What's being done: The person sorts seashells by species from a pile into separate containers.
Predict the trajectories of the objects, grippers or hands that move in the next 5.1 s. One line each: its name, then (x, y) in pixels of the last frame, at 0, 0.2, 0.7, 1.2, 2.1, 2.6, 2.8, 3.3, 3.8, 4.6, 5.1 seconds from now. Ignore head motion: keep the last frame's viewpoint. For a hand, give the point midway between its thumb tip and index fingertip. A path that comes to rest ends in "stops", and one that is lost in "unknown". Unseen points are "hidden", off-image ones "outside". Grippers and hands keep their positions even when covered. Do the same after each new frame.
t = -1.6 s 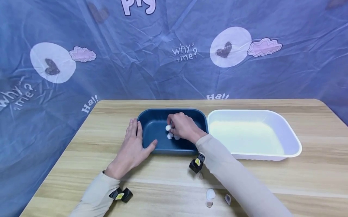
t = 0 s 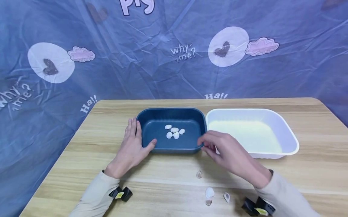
white seashell: (209, 192) (209, 192) (211, 194) (211, 196) (211, 188) (205, 178) (197, 171) (179, 154) (169, 135) (164, 132) (164, 132)
left hand: (149, 131) (149, 131) (155, 127) stops
right hand: (204, 149) (211, 169) (215, 198) (214, 200) (215, 192) (209, 183) (201, 175) (182, 158) (172, 137) (167, 134) (166, 133)

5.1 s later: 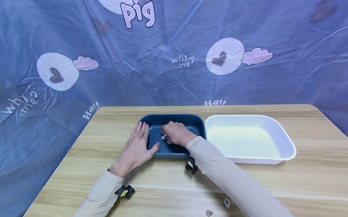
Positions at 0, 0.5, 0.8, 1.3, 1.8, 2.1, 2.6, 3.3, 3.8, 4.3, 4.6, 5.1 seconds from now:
small tan seashell: (199, 180) (199, 180) (199, 180) (199, 180) (199, 180) (200, 180) (198, 181) (228, 142) (244, 136) (239, 141) stops
right hand: (166, 138) (172, 133) (182, 141) (197, 186) (202, 183) (202, 184) (202, 185) (232, 146) (249, 139) (244, 144) (245, 144) (271, 127)

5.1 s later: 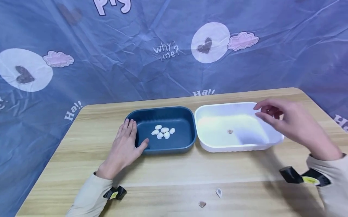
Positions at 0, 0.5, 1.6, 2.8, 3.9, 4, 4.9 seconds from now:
small gray and white seashell: (219, 192) (219, 192) (216, 186) (221, 182) (235, 132) stops
right hand: (260, 115) (223, 189) (220, 192) (226, 185) (241, 135) (240, 135) (236, 140)

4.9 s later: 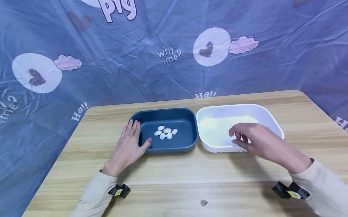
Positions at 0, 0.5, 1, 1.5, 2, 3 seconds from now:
small brown seashell: (204, 203) (204, 203) (203, 200) (204, 198) (210, 176) (227, 132)
right hand: (237, 141) (214, 183) (204, 206) (207, 204) (215, 181) (232, 136)

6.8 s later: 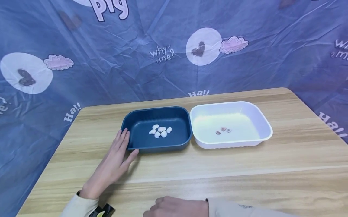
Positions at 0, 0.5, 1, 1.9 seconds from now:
small beige seashell: hidden (167, 193) (182, 170) hidden
left hand: (135, 142) (140, 137) (141, 134) unknown
right hand: outside (170, 197) (188, 174) unknown

